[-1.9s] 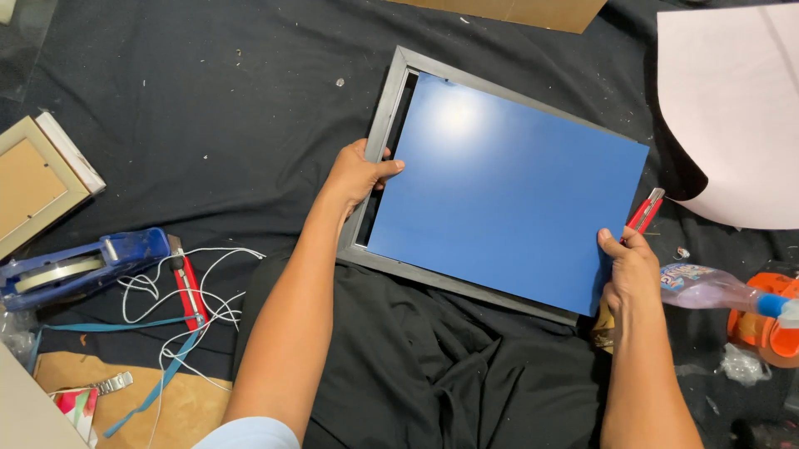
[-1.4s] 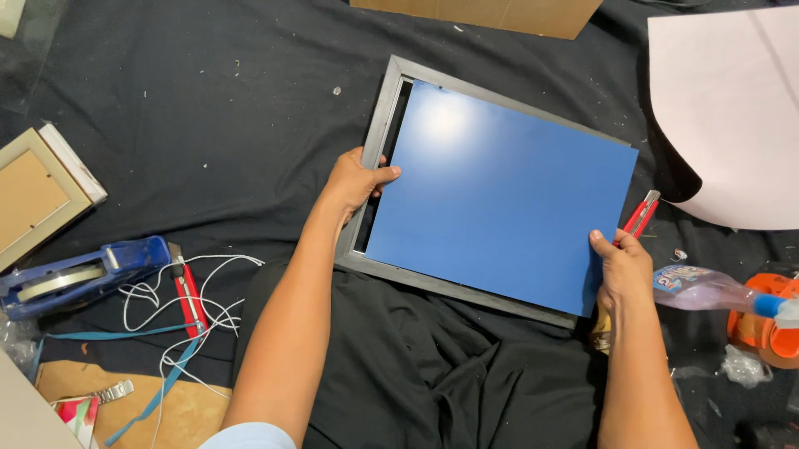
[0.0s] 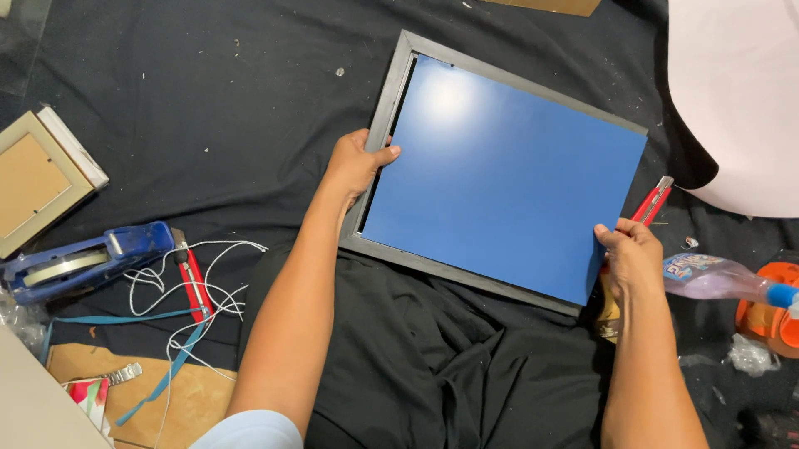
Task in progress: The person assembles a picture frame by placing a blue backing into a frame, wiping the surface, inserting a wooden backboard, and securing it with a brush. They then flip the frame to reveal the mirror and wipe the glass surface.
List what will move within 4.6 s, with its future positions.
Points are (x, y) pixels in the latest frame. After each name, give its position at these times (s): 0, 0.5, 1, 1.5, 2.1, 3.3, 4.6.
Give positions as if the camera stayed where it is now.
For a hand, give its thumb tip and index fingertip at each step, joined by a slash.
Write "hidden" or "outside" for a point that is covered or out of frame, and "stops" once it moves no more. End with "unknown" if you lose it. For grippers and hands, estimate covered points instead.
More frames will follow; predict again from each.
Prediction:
left hand: (396, 155)/(390, 145) (395, 154)/(390, 143) (391, 155)/(385, 147) (392, 170)/(373, 158) (390, 173)/(388, 136) (399, 144)/(367, 164) (372, 145)/(364, 132)

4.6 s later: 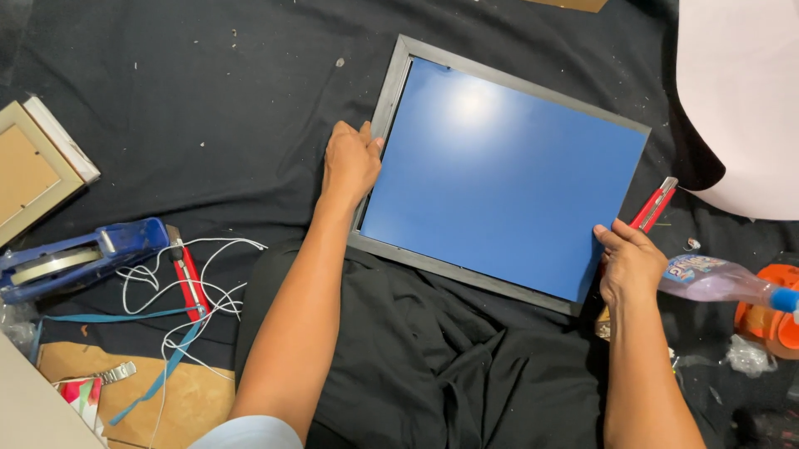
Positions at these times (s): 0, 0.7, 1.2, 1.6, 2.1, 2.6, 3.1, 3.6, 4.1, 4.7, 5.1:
gray picture frame: (498, 178) (496, 179) (495, 176) (491, 173) (484, 168) (492, 183) (491, 186) (497, 180) (487, 167) (486, 179) (488, 180)
blue backing sheet: (501, 180) (499, 179) (498, 176) (495, 173) (485, 169) (493, 183) (490, 186) (497, 180) (487, 167) (486, 179) (488, 180)
left hand: (375, 143)/(366, 129) (374, 143)/(365, 131) (384, 152)/(364, 129) (391, 151)/(363, 125) (388, 149)/(362, 133) (382, 145)/(363, 126) (381, 147)/(364, 125) (387, 150)/(374, 139) (382, 141)/(368, 130) (388, 137)/(364, 135) (396, 132)/(372, 125)
right hand: (602, 231)/(612, 223) (597, 233)/(610, 223) (589, 228)/(611, 219) (581, 227)/(610, 217) (583, 229)/(606, 220) (586, 235)/(610, 229) (580, 237)/(600, 230) (601, 240)/(618, 230) (582, 231)/(602, 220) (580, 230)/(601, 231) (576, 228)/(596, 231)

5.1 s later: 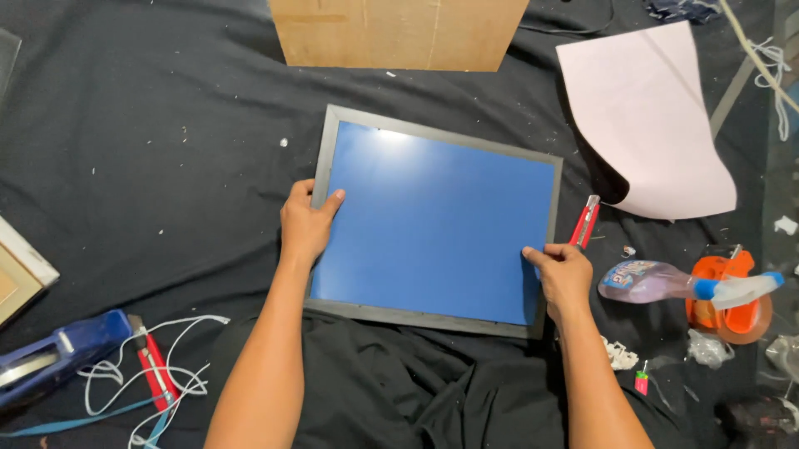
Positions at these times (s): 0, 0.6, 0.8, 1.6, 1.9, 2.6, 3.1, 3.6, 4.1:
gray picture frame: (434, 223) (434, 211) (429, 215) (418, 206) (412, 217) stops
blue backing sheet: (434, 223) (434, 211) (429, 215) (418, 206) (412, 217) stops
left hand: (342, 195)/(321, 192) (329, 188)/(315, 177) (320, 193)/(306, 182) (301, 196)/(288, 187) (305, 197)/(291, 187) (504, 315)/(484, 245) (512, 305)/(502, 267) (514, 305)/(512, 278) (513, 303)/(507, 275)
right hand: (523, 253)/(543, 252) (546, 260)/(558, 245) (552, 260)/(573, 234) (544, 261)/(544, 222) (530, 264)/(527, 225) (522, 273)/(513, 269) (512, 276)/(506, 266) (502, 269)/(511, 264) (500, 268)/(510, 264)

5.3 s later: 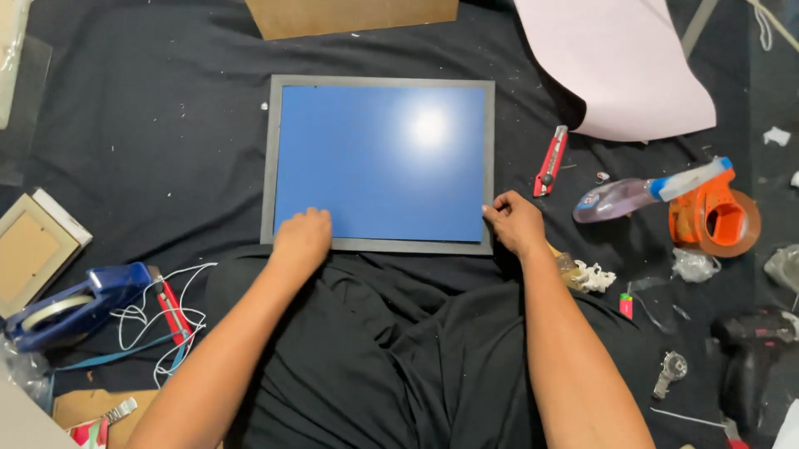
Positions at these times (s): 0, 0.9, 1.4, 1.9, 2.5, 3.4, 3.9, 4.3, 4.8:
left hand: (315, 227)/(316, 229) (315, 231)/(315, 239) (371, 250)/(366, 238) (370, 248)/(368, 235) (384, 253)/(370, 225) (453, 231)/(470, 208) (457, 227)/(470, 206) (458, 224)/(468, 205) (461, 228)/(469, 212)
right hand: (487, 210)/(497, 210) (484, 208)/(492, 208) (484, 206)/(494, 206) (483, 206)/(492, 206) (483, 206)/(492, 206) (481, 197)/(494, 205) (482, 196)/(493, 208) (485, 197)/(495, 205) (489, 140)/(503, 135)

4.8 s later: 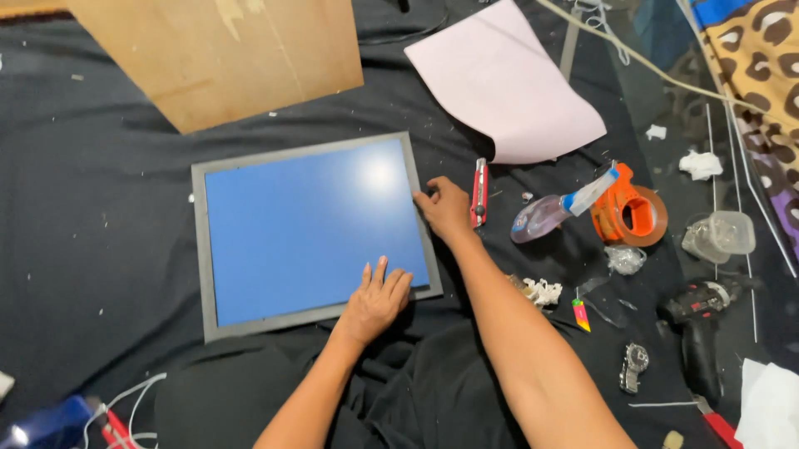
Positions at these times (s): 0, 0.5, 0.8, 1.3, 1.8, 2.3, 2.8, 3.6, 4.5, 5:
blue backing sheet: (316, 231) (314, 231) (314, 231) (314, 230) (315, 229) (315, 229) (313, 229) (313, 227) (315, 229) (314, 247)
left hand: (405, 286)/(409, 269) (406, 284)/(409, 272) (407, 281)/(408, 271) (405, 280)/(408, 268) (406, 291)/(392, 252) (237, 284)/(205, 291) (236, 292)/(209, 295) (231, 257)/(192, 262) (177, 237)/(192, 259) (149, 248)/(178, 266)
right hand: (417, 195)/(429, 188) (410, 179)/(419, 181) (412, 176)/(419, 180) (422, 186)/(429, 175) (418, 268)/(429, 268) (420, 273)/(428, 270) (419, 274)/(430, 270) (422, 239)/(438, 235) (426, 202)/(446, 209) (445, 189)/(441, 197)

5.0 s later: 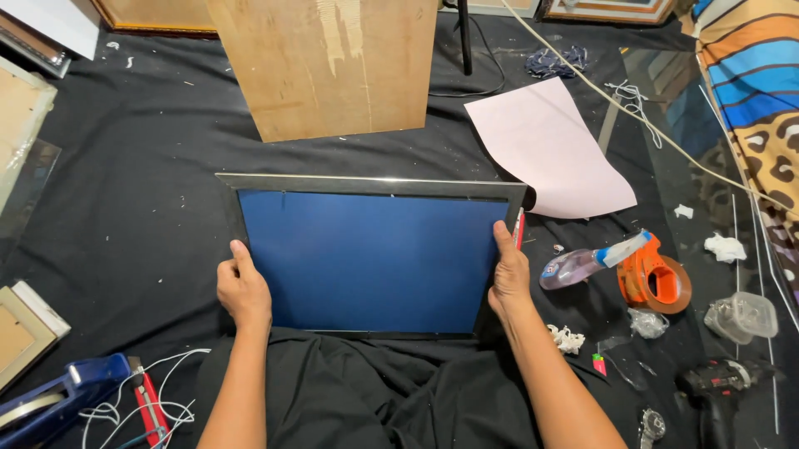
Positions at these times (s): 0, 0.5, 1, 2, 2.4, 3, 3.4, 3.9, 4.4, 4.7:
left hand: (236, 245)/(250, 266) (410, 173)/(383, 182) (451, 174)/(403, 188) (440, 173)/(401, 193) (433, 168)/(398, 193) (442, 174)/(402, 193) (482, 173)/(435, 186) (512, 190)/(473, 191) (449, 203)/(451, 187) (412, 181)/(380, 118)
right hand: (496, 222)/(489, 231) (501, 219)/(492, 237) (487, 226)/(490, 242) (488, 221)/(490, 240) (488, 225)/(490, 241) (488, 222)/(489, 237) (488, 223)/(491, 242) (486, 228)/(495, 249) (465, 253)/(477, 240) (472, 246)/(481, 244)

